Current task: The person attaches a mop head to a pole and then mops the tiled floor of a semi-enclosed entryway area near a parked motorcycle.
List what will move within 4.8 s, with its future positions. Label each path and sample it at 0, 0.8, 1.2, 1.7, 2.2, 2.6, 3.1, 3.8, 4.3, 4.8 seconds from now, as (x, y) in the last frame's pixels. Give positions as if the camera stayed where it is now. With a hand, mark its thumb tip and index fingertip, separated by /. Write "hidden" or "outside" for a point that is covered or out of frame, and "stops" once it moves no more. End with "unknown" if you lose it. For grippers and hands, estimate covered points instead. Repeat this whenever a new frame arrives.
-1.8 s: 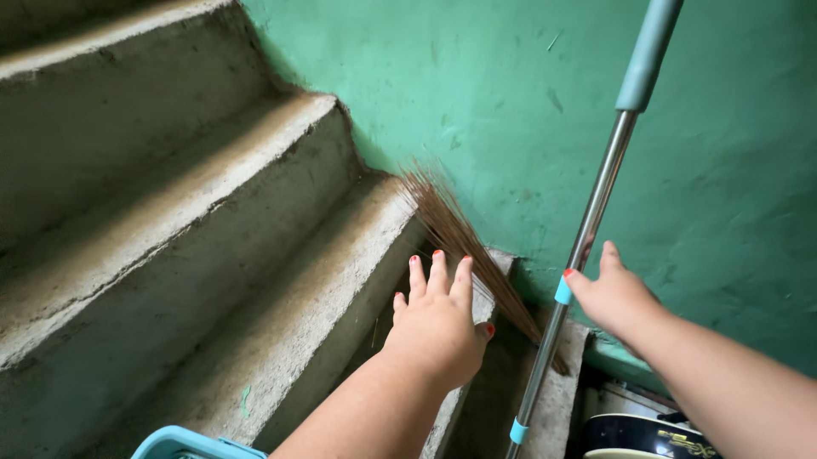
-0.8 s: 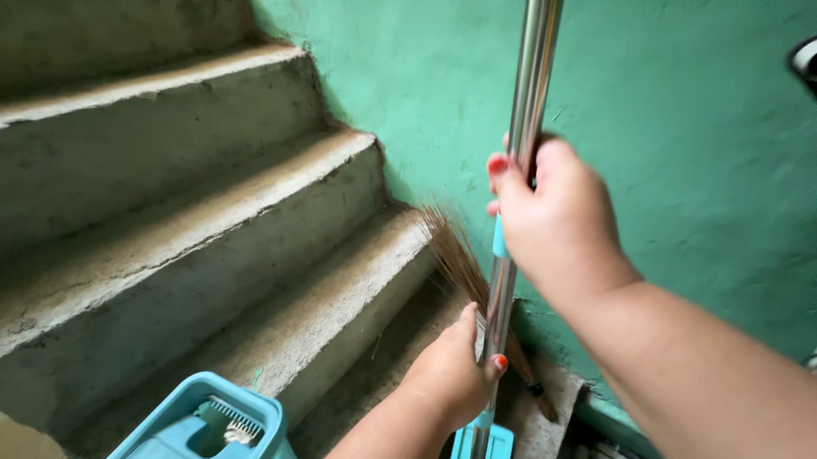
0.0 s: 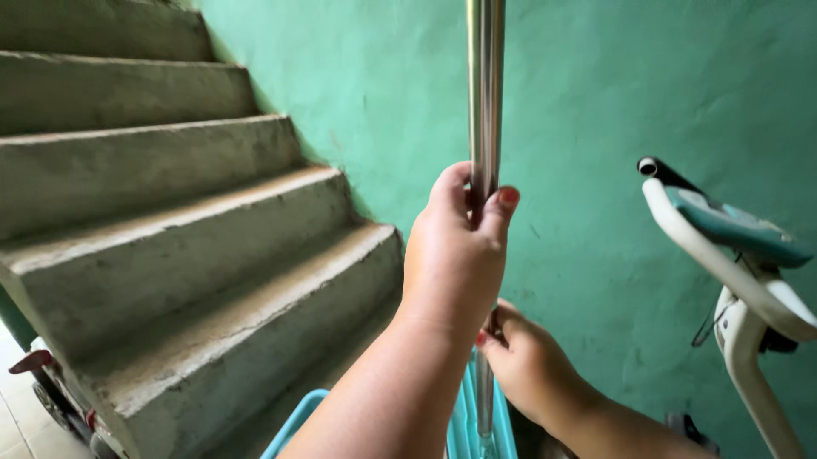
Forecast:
teal flat mop with steel pole: (485, 64) (494, 38) outside outside (478, 77) (489, 107) (562, 127) (395, 13) (242, 82) (239, 135)
left hand: (507, 201)/(485, 191) (568, 230)/(549, 190) (604, 187)/(587, 138) (669, 193)/(652, 154) (569, 256)/(562, 229) (564, 262)/(554, 248) (609, 275)/(588, 234) (389, 204)/(381, 179) (275, 247)/(272, 222) (262, 250)/(249, 229)
right hand: (474, 326)/(468, 305) (526, 326)/(525, 291) (591, 400)/(593, 375) (631, 423)/(618, 403) (597, 367)/(585, 356) (593, 317)/(576, 333) (579, 254)/(556, 214) (339, 132)/(353, 118) (231, 180)/(242, 159) (221, 195)/(228, 176)

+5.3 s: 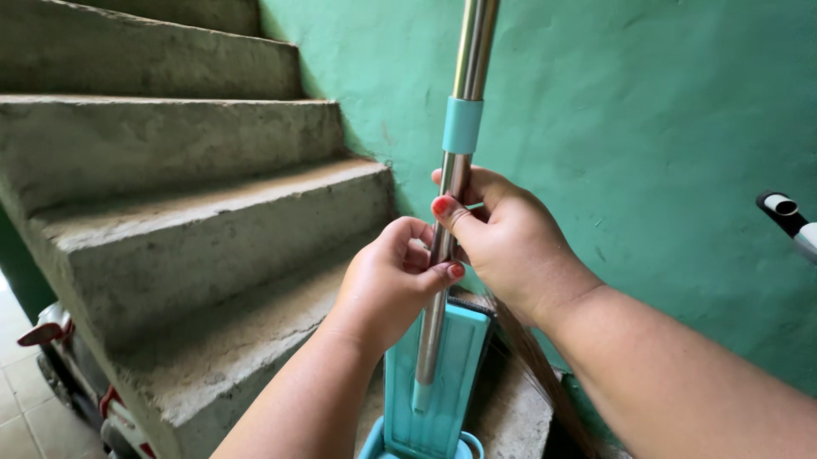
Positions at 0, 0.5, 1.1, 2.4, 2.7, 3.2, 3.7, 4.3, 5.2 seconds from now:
teal flat mop with steel pole: (462, 126) (441, 226) (442, 322) (445, 323) (454, 268) (462, 259) (475, 298) (468, 137) (517, 114)
left hand: (462, 269)/(443, 251) (430, 317)/(418, 297) (426, 317)/(438, 298) (425, 340)/(442, 299) (441, 286)/(454, 245) (448, 276)/(460, 235) (447, 332)/(460, 276) (443, 265)/(461, 220) (487, 291)/(508, 227)
right hand: (439, 201)/(437, 181) (422, 267)/(424, 259) (425, 361)/(431, 354) (439, 341)/(437, 331) (444, 296)/(443, 286) (453, 288)/(453, 276) (472, 335)/(468, 330) (451, 157)/(451, 152) (500, 123)/(491, 135)

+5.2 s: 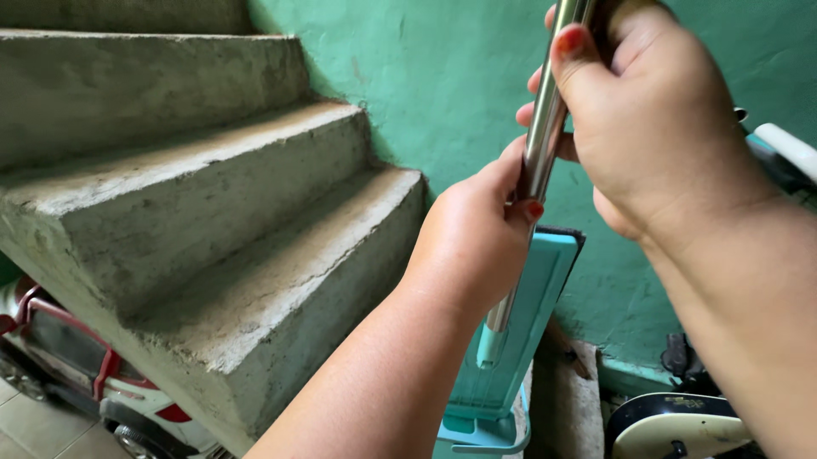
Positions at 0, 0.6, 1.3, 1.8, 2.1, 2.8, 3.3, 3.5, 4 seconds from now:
teal flat mop with steel pole: (568, 15) (548, 44) (466, 229) (468, 299) (475, 306) (517, 75) (473, 202) (459, 282) (467, 319)
left hand: (532, 207)/(547, 143) (503, 256)/(514, 223) (420, 309)/(434, 266) (454, 277)/(466, 253) (462, 279)/(477, 259) (406, 358)/(405, 308) (384, 358)/(391, 290) stops
right hand: (558, 24)/(545, 40) (518, 112)/(513, 96) (450, 273)/(461, 263) (458, 333)/(466, 314) (461, 332)/(474, 329) (481, 144)/(478, 143) (458, 251)/(464, 249) (442, 315)/(455, 306) (448, 346)/(453, 341)

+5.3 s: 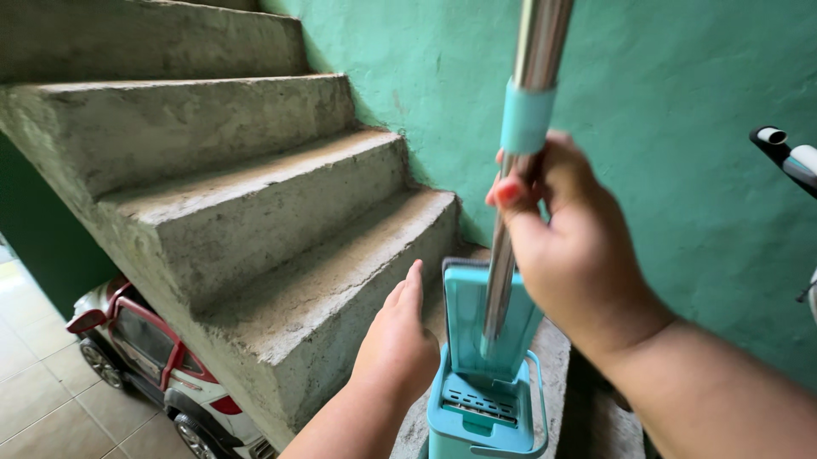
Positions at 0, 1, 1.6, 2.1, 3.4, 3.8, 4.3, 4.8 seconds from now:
teal flat mop with steel pole: (527, 119) (355, 218) (32, 395) (15, 392) outside outside outside outside
left hand: (410, 335)/(416, 258) (330, 265)/(300, 217) outside (21, 329)/(13, 307) outside outside outside outside
right hand: (501, 178)/(512, 161) (354, 242)/(361, 226) (71, 406)/(79, 378) (73, 349)/(57, 319) outside outside outside outside

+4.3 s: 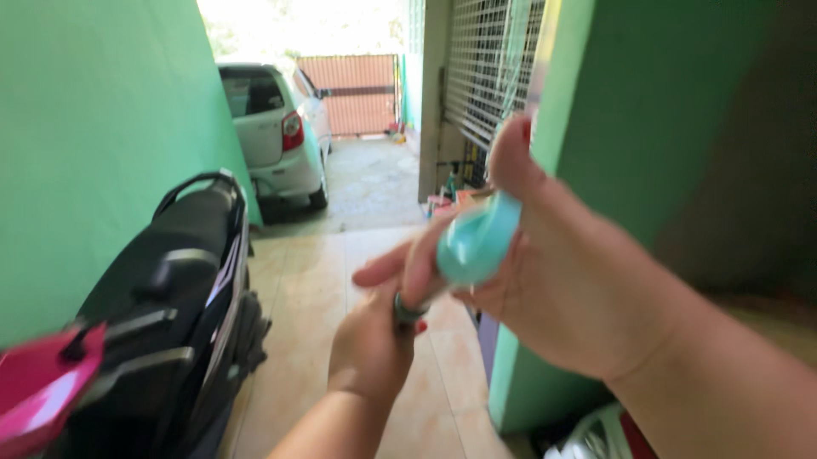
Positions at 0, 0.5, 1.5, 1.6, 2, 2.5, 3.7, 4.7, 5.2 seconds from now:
teal flat mop with steel pole: (408, 306) (327, 216) (314, 167) (314, 166) (305, 156) (317, 164) (299, 163) (290, 157) (283, 165)
left hand: (406, 314)/(412, 287) (352, 243)/(351, 231) (328, 194)/(327, 188) (329, 194)/(329, 185) (323, 173)/(328, 169) (334, 173)/(337, 172) (316, 176)/(319, 170) (325, 155)/(325, 156) (306, 178)/(307, 176)
right hand: (524, 116)/(411, 271) (326, 204)/(326, 218) (326, 170)/(320, 172) (321, 169)/(319, 171) (317, 139)/(316, 143) (344, 158)/(339, 165) (328, 154)/(324, 161) (341, 128)/(336, 139) (320, 147)/(315, 156)

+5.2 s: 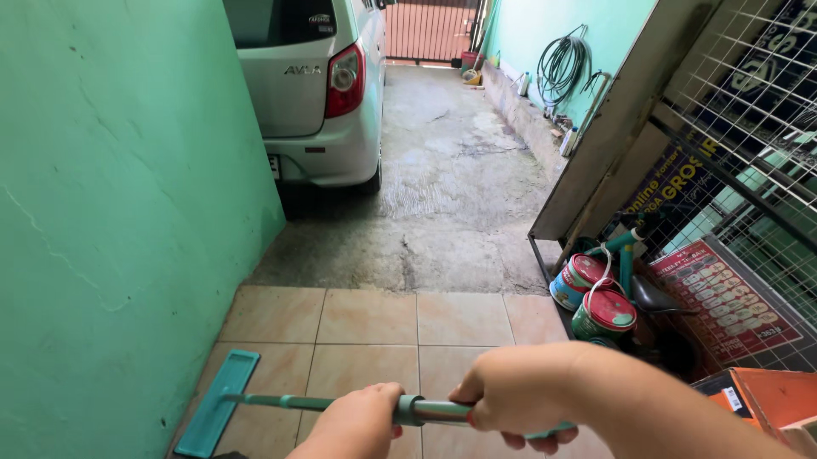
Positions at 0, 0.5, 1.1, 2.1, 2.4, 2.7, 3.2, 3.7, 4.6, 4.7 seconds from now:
teal flat mop with steel pole: (319, 404) (408, 430) outside outside outside outside outside outside outside outside
left hand: (390, 429)/(394, 416) (513, 411)/(513, 395) outside/(419, 443) outside outside outside outside outside outside outside
right hand: (486, 422)/(445, 414) (682, 387)/(639, 375) outside outside outside outside outside outside unknown

